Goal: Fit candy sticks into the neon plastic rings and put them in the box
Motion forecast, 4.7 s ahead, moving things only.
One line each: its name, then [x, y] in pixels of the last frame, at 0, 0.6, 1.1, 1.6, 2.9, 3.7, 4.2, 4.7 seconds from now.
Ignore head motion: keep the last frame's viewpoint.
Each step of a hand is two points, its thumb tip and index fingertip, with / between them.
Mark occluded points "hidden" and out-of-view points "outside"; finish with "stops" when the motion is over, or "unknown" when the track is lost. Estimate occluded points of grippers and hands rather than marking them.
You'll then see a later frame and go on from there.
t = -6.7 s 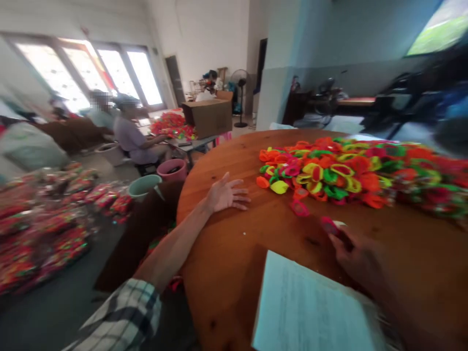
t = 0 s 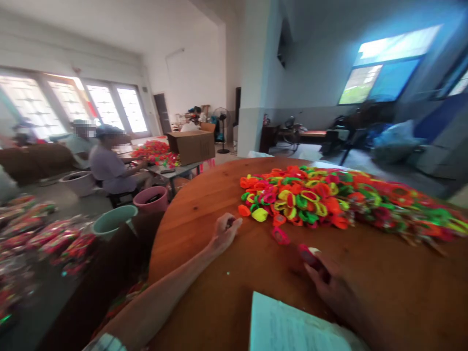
pink plastic ring: [307, 255] [288, 258] [234, 235] [238, 237] [239, 236] [240, 238] [249, 241] [263, 257]
orange plastic ring: [244, 211] [244, 211] [244, 211] [243, 211] [265, 230] stops
yellow plastic ring: [260, 214] [260, 214] [260, 214] [266, 211] [273, 219] stops
right hand: [310, 264]/[308, 257] [295, 272]/[287, 270] [261, 224]/[260, 227] [247, 221]/[245, 215] [355, 219]/[362, 223] [387, 234]/[400, 238] unknown

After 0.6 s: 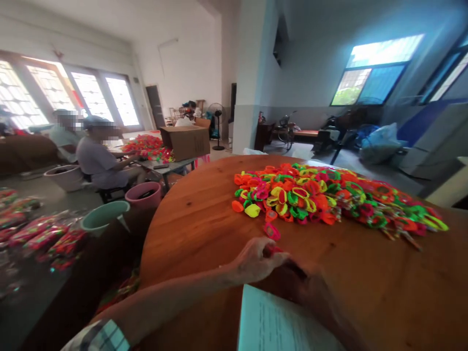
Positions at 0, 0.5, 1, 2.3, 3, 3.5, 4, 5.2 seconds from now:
pink plastic ring: [278, 253] [226, 231] [230, 233] [231, 233] [232, 234] [241, 237] [254, 252] [266, 288]
orange plastic ring: [238, 207] [238, 207] [236, 208] [257, 227] stops
candy stick: hidden hidden hidden hidden hidden hidden [334, 338] [289, 312]
yellow plastic ring: [252, 210] [252, 210] [258, 208] [265, 216] stops
right hand: [284, 267]/[277, 265] [253, 221]/[252, 224] [239, 218]/[238, 212] [341, 216]/[347, 220] [369, 230]/[380, 234] unknown

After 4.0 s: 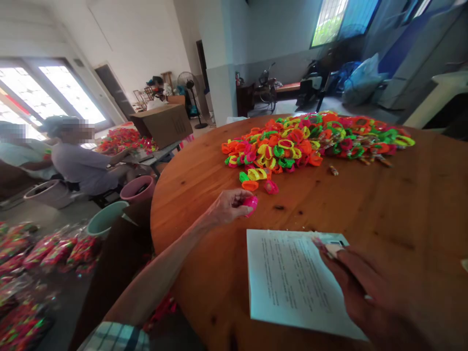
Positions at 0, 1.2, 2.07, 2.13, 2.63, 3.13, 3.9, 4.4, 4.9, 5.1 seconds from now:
pink plastic ring: [249, 203] [263, 226] [263, 228] [262, 227] [256, 221] hidden hidden hidden hidden hidden
pink plastic ring: [270, 186] [270, 186] [270, 186] [270, 186] [270, 186] [270, 186] [271, 186] [265, 204] [259, 212] [265, 217]
candy stick: [319, 243] [284, 238] [280, 235] [279, 233] [278, 232] hidden hidden hidden hidden hidden
candy stick: [333, 171] [333, 171] [333, 171] [333, 171] [333, 171] [325, 187] [312, 213] [331, 205] [367, 189] [313, 228]
left hand: [254, 210]/[256, 199] [270, 234]/[271, 226] [270, 231]/[272, 229] [270, 230]/[272, 227] [260, 225]/[264, 222] [193, 219]/[200, 204] [274, 194]/[273, 194] [263, 209]/[258, 212] [264, 211]/[251, 219] [268, 222]/[258, 223]
right hand: [322, 265]/[316, 254] [288, 243]/[288, 247] [294, 247]/[288, 250] [294, 248]/[287, 250] [296, 223]/[304, 230] [335, 169]/[332, 171] [329, 214]/[322, 216] unknown

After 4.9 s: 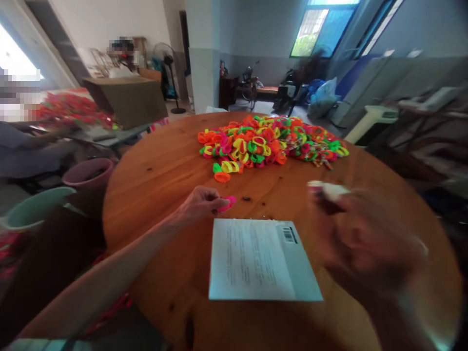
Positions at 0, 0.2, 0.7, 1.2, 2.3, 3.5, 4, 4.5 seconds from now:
pink plastic ring: [227, 204] [233, 209] [239, 214] [240, 213] [231, 219] [225, 215] [169, 212] hidden
candy stick: [314, 185] [272, 218] [264, 227] [263, 225] [249, 224] [235, 221] [193, 215] hidden
left hand: [232, 202]/[219, 210] [235, 213]/[226, 214] [240, 220]/[241, 217] [245, 220]/[248, 206] [234, 223]/[238, 219] [231, 221]/[234, 216] [171, 221]/[178, 214] [121, 223]/[118, 206]
right hand: [300, 212]/[296, 203] [274, 225]/[274, 230] [264, 234]/[263, 235] [268, 234]/[264, 234] [249, 234]/[246, 234] [248, 240]/[236, 238] [232, 188]/[232, 185] [225, 185]/[227, 188]

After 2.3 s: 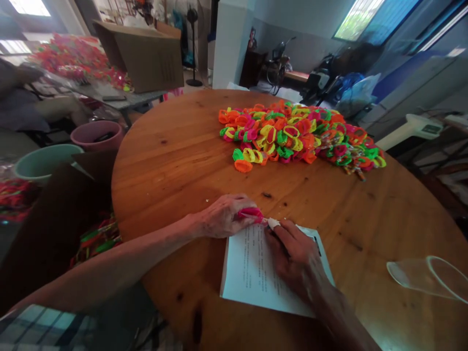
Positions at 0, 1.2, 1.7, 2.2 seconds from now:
pink plastic ring: [250, 214] [247, 207] [185, 195] hidden
candy stick: [265, 221] [257, 215] [211, 204] hidden
left hand: [256, 220]/[259, 215] [253, 217]/[256, 212] [189, 206]/[197, 198] [130, 196]/[128, 177]
right hand: [271, 235]/[267, 233] [267, 240]/[254, 235] [256, 179]/[254, 175] [245, 174]/[246, 177]

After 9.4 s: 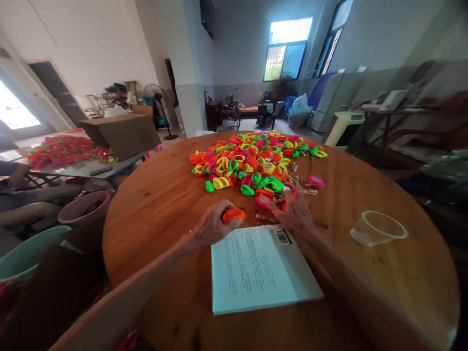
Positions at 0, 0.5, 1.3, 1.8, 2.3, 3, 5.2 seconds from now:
orange plastic ring: [233, 215] [220, 223] [226, 228] [222, 228] [226, 229] [223, 228] [57, 298]
candy stick: [264, 217] [253, 209] [240, 232] [227, 231] [230, 229] [235, 228] [77, 269]
left hand: [237, 220]/[233, 214] [228, 231]/[230, 221] [233, 234]/[233, 227] [233, 234]/[233, 227] [233, 234]/[233, 227] [229, 233]/[232, 228] [82, 289]/[89, 270]

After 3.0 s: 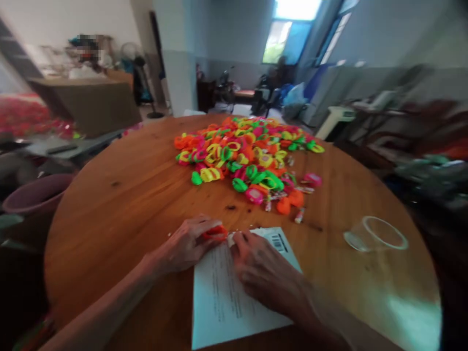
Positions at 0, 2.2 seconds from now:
orange plastic ring: [214, 233] outside
candy stick: [230, 237] outside
left hand: [222, 240]/[224, 233] outside/[14, 297]

